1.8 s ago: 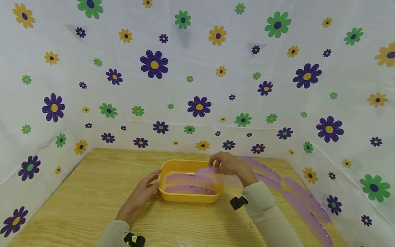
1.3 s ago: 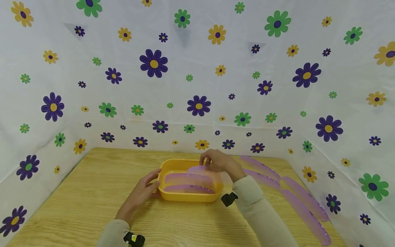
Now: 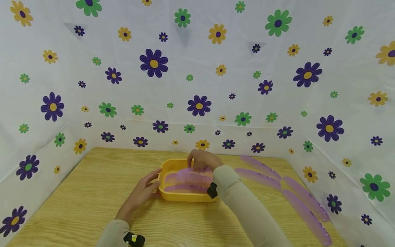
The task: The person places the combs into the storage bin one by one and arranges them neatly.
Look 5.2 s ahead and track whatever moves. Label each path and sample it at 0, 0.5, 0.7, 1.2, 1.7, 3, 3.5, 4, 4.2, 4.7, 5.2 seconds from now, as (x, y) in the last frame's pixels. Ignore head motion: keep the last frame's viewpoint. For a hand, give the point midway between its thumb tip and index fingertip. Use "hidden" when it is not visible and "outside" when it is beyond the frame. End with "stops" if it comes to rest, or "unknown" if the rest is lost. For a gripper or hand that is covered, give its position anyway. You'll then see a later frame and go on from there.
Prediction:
translucent purple comb: (197, 177) (193, 178) (191, 179) (189, 181) (189, 184) (189, 187) stops
right hand: (194, 168) (189, 169) (187, 170) (186, 174) (185, 177) (183, 180) (182, 181) (185, 180) (186, 178) (196, 173) (206, 171)

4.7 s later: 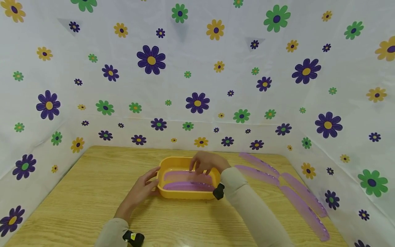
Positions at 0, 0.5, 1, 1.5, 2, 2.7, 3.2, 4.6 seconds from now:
right hand: (194, 171) (205, 168) (216, 167) (227, 169) (238, 169) (250, 170) (254, 172) (256, 171)

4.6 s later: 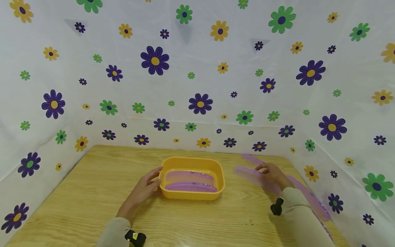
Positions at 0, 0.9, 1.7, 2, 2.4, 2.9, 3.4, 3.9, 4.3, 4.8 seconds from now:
translucent purple comb: (259, 178) (252, 171) (236, 162) (227, 163) (217, 165) (205, 166) (199, 168) (194, 170) (192, 171) (191, 173)
right hand: (259, 172) (250, 162) (234, 155) (227, 156) (218, 157) (206, 158) (198, 160) (195, 162) (193, 163) (192, 165)

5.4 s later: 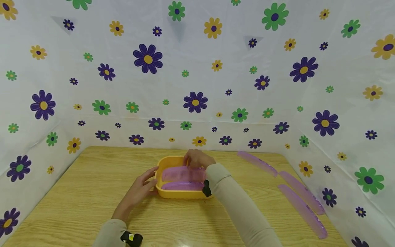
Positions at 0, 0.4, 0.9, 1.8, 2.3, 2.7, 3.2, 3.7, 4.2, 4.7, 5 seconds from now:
right hand: (188, 166) (189, 166) (189, 167) (201, 160) (225, 154) (243, 157) (253, 158) (257, 162) (260, 163) (260, 160) (258, 157)

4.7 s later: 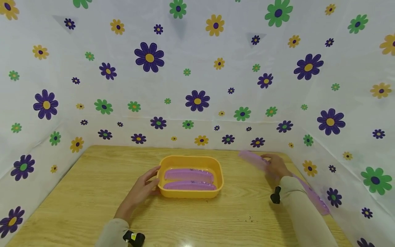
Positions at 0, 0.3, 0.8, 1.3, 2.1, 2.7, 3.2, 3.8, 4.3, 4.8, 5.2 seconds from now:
translucent purple comb: (260, 163) (259, 161) (250, 156) (237, 153) (210, 162) (196, 172) (192, 178) (191, 182) (190, 184) stops
right hand: (263, 159) (260, 156) (253, 151) (243, 149) (218, 156) (205, 165) (201, 170) (198, 175) (199, 177) (209, 173) (230, 173)

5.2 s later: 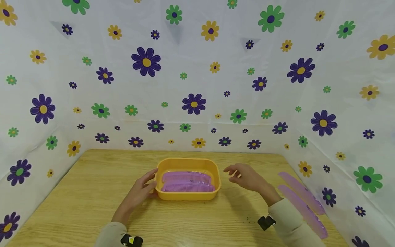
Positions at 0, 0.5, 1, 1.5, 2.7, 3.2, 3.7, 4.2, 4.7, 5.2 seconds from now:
translucent purple comb: (304, 210) (304, 210) (304, 210) (304, 210) (301, 208) (299, 207) (294, 202) (280, 188) (263, 176) (251, 168)
right hand: (226, 174) (250, 182) (271, 188) (288, 191) (296, 204) (297, 201) (292, 190) (277, 178) (261, 169) (249, 162)

